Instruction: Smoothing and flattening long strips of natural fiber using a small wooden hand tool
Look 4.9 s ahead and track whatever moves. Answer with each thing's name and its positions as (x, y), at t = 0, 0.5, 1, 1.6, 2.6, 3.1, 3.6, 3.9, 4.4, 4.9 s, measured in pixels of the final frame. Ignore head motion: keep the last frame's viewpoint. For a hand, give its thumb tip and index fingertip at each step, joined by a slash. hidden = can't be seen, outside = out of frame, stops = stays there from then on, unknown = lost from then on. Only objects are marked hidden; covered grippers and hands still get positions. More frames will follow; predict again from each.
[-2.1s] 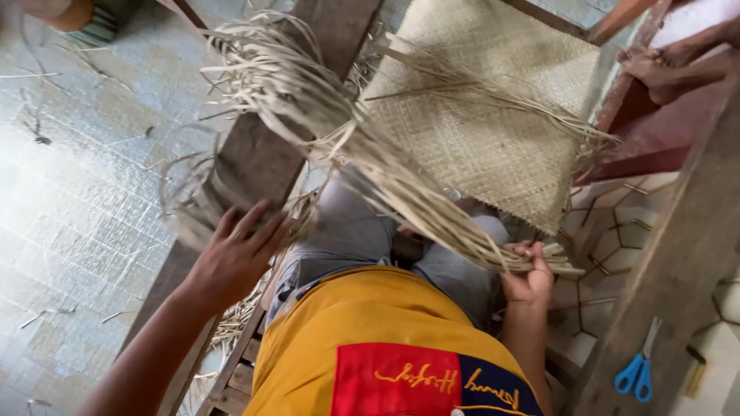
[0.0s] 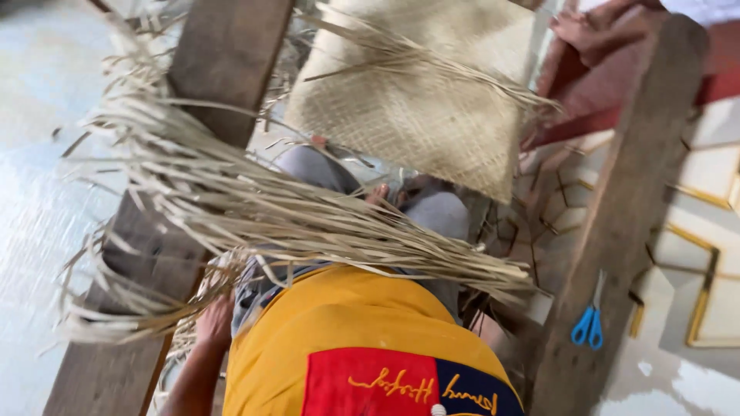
flat wooden hand tool: hidden hidden (295, 268) (517, 211) (445, 130) (441, 151) (472, 157) (506, 144) (498, 139) (489, 132)
long fiber strip: hidden hidden hidden hidden (413, 106) (423, 150) (449, 167) (421, 117) (448, 134) (428, 121)
left hand: (244, 310)/(236, 293) (257, 336)/(256, 326) (268, 326)/(279, 274) (405, 175)/(411, 178) (400, 138)/(388, 138) (439, 98)/(436, 86) (437, 162)/(442, 163) (417, 164)/(426, 165) (423, 154)/(432, 158) (400, 144)/(407, 141)

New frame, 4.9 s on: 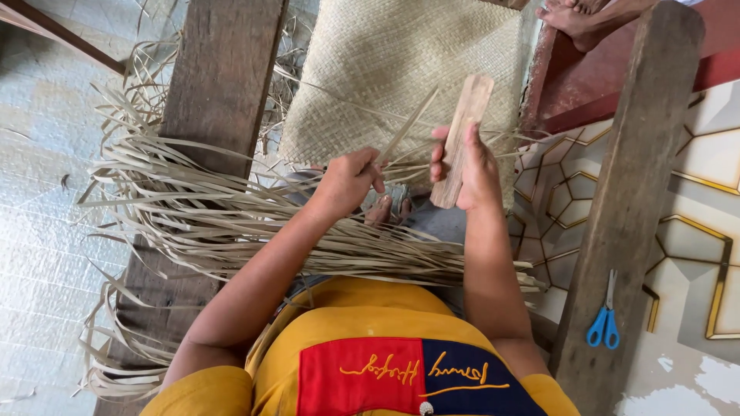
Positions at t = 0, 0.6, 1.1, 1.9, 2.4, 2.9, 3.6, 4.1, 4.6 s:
flat wooden hand tool: (461, 141) (414, 144) (395, 117) (457, 107) (423, 109) (473, 95) (481, 94) (409, 135) (408, 145)
long fiber strip: (399, 136) (389, 164) (386, 160) (384, 139) (392, 151) (389, 142) (392, 155) (382, 167) (382, 174)
left hand: (374, 164)/(381, 159) (376, 168)/(381, 165) (379, 167)/(376, 179) (359, 175)/(372, 181) (381, 172)/(390, 183) (364, 181)/(371, 183) (372, 193)/(377, 201) (379, 176)/(389, 186) (378, 192)/(379, 191)
right hand: (478, 123)/(436, 129) (395, 145)/(402, 146) (377, 130)/(399, 144) (427, 107)/(431, 110) (398, 108)/(411, 115) (446, 92)/(438, 101) (455, 88)/(450, 108) (390, 132)/(404, 131) (390, 152)/(394, 152)

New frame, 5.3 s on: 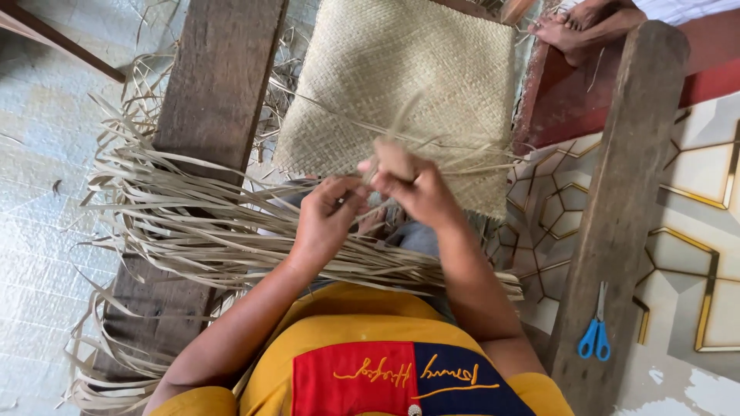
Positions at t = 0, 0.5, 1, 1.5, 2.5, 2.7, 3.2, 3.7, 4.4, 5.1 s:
flat wooden hand tool: (394, 162) (391, 197) (436, 135) (485, 68) (422, 93) (484, 70) (373, 196) (452, 83) (346, 179) (389, 199)
long fiber strip: (370, 176) (381, 179) (387, 181) (369, 132) (379, 182) (389, 170) (353, 209) (380, 176) (342, 205) (351, 204)
left hand: (360, 193)/(366, 186) (382, 192)/(376, 154) (298, 257)/(313, 257) (351, 174)/(354, 182) (340, 237)/(339, 247) (327, 243)/(321, 254) (344, 205)/(348, 209) (331, 247)/(327, 247) (335, 213)/(331, 222) (335, 218)/(344, 223)
right hand: (370, 172)/(372, 172) (375, 211)/(384, 212) (479, 87)/(488, 89) (451, 82)/(447, 89) (406, 101)/(423, 113) (467, 73)/(472, 96) (348, 184)/(350, 191) (432, 75)/(447, 83) (332, 173)/(355, 185) (364, 183)/(359, 183)

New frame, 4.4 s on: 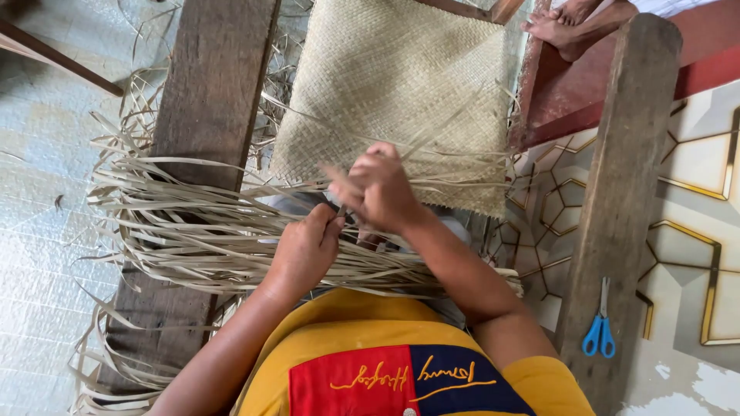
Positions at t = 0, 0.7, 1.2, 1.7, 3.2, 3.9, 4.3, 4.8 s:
flat wooden hand tool: (345, 187) (388, 205) (426, 110) (356, 200) (384, 114) (350, 209) (400, 109) (400, 191)
long fiber strip: (342, 213) (350, 212) (371, 187) (338, 222) (360, 200) (344, 230) (369, 202) (347, 208)
left hand: (336, 221)/(332, 230) (336, 226)/(345, 231) (338, 244)/(338, 255) (335, 234)/(325, 237) (331, 260)/(334, 270) (342, 231)/(336, 254) (312, 277)/(324, 282) (326, 230)/(338, 233)
right hand: (331, 182)/(354, 193) (363, 190)/(359, 190) (415, 105)/(420, 100) (352, 196)/(353, 201) (362, 113)/(381, 135) (334, 210)/(332, 192) (390, 114)/(408, 136) (377, 176)/(366, 177)

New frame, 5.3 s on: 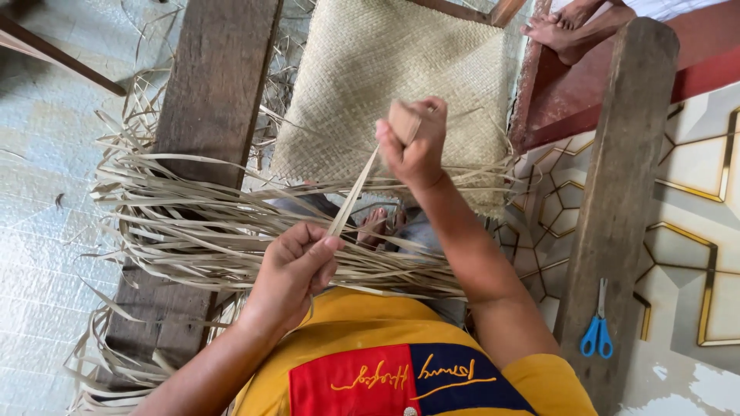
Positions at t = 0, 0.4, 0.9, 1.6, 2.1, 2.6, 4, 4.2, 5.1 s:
flat wooden hand tool: (404, 125) (477, 76) (348, 175) (351, 182) (376, 118) (441, 97) (342, 197) (374, 135) (395, 116)
long fiber strip: (356, 191) (380, 180) (338, 221) (346, 203) (360, 197) (341, 189) (329, 220) (347, 209) (367, 186)
left hand: (333, 241)/(337, 244) (321, 268)/(316, 275) (323, 258)/(315, 260) (355, 217)/(345, 222) (339, 248)/(340, 257) (319, 221)/(332, 224) (333, 236)/(325, 240) (316, 262)/(307, 267) (337, 226)/(340, 234)
right hand: (384, 125)/(390, 120) (456, 73)/(451, 79) (338, 173)/(326, 160) (340, 187)/(363, 190) (364, 125)/(383, 137) (420, 87)/(411, 80) (328, 205)/(344, 205) (361, 147)/(381, 156) (381, 129)/(402, 134)

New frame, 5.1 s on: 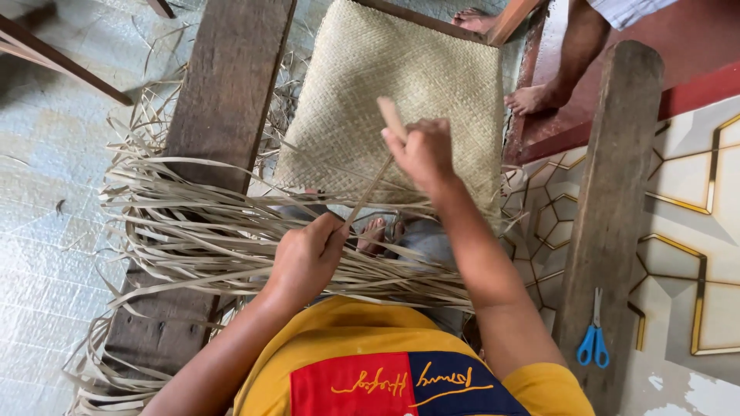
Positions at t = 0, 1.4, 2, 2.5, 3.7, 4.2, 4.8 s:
flat wooden hand tool: (395, 125) (490, 80) (354, 177) (429, 94) (441, 104) (381, 140) (446, 115)
long fiber strip: (369, 191) (392, 187) (349, 207) (361, 196) (323, 193) (372, 184) (362, 179)
left hand: (340, 229)/(342, 237) (320, 258)/(318, 273) (348, 219)/(338, 223) (303, 272)/(297, 280) (267, 263)/(265, 242) (363, 201)/(367, 197) (335, 202)/(345, 210)
right hand: (383, 137)/(403, 142) (470, 80)/(479, 97) (338, 186)/(360, 189) (415, 103)/(433, 114) (420, 114)/(438, 126) (376, 149)/(400, 157) (431, 98)/(428, 121)

